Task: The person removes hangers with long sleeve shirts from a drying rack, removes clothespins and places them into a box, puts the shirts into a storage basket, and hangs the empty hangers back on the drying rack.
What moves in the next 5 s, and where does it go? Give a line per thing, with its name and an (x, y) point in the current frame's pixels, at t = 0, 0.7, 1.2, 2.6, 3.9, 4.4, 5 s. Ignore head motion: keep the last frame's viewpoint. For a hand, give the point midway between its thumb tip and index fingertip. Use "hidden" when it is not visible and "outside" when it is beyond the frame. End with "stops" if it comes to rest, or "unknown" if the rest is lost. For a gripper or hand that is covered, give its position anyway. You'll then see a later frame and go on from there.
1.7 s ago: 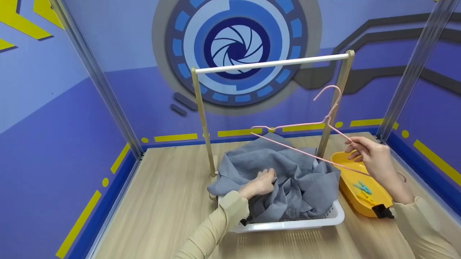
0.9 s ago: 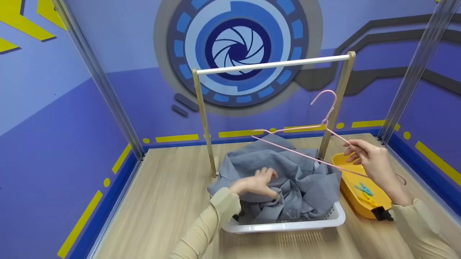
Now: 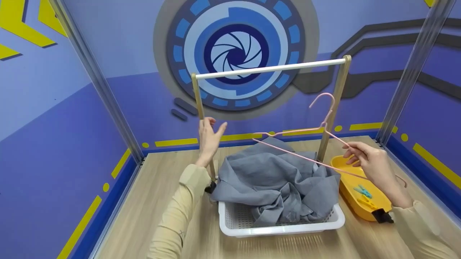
pink clothes hanger: (324, 139) (321, 140) (319, 142) (325, 99) (315, 105) stops
left hand: (224, 125) (205, 109) stops
right hand: (349, 152) (346, 153) (344, 153) (344, 109) (332, 114) stops

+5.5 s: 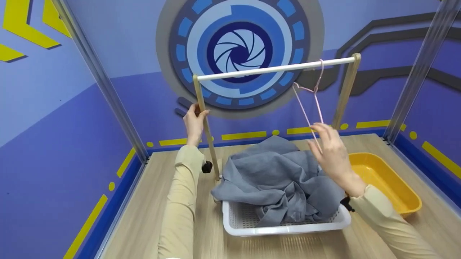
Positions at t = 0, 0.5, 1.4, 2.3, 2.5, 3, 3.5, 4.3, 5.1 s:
left hand: (209, 109) (209, 109) (218, 139) (242, 166) (241, 167) (241, 169) (235, 168) (237, 168) (236, 158)
right hand: (312, 136) (297, 157) (285, 186) (300, 166) (300, 165) (299, 165) (303, 166) (310, 162) (323, 152)

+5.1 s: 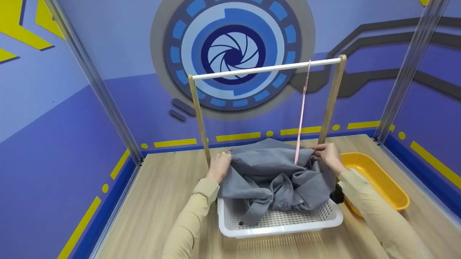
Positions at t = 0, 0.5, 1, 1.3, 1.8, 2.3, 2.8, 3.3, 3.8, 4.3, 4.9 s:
gray long sleeve shirt: (275, 177) (275, 176) (272, 181) (273, 182) (275, 181) (275, 181) (274, 183) (275, 183) (273, 184) stops
left hand: (230, 159) (239, 153) (252, 158) (259, 169) (268, 202) (272, 198) (263, 175) (265, 170) (264, 167) (263, 169) (260, 169)
right hand: (315, 152) (308, 153) (298, 163) (291, 170) (281, 190) (282, 193) (295, 170) (286, 164) (273, 162) (272, 165) (276, 163)

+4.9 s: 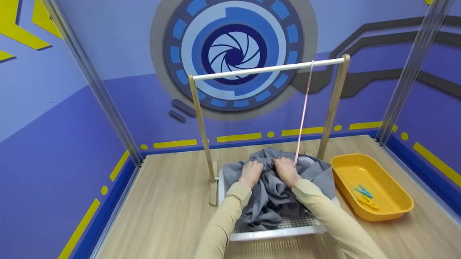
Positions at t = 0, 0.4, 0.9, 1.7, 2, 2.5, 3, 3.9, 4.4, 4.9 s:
gray long sleeve shirt: (272, 187) (271, 187) (267, 186) (266, 191) (266, 192) (268, 198) (271, 200) (277, 199) stops
left hand: (261, 170) (259, 167) (260, 161) (261, 172) (260, 174) (261, 189) (267, 210) (263, 187) (250, 179) (252, 186)
right hand: (278, 165) (277, 162) (268, 157) (268, 166) (269, 167) (278, 184) (285, 207) (294, 184) (311, 168) (318, 164)

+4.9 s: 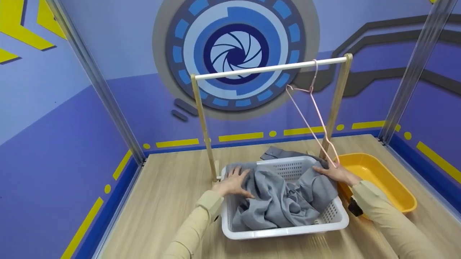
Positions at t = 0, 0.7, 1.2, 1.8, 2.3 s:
left hand: (254, 185) (245, 182) (252, 176) (262, 178) (266, 179)
right hand: (320, 163) (322, 165) (324, 170) (318, 165) (297, 175)

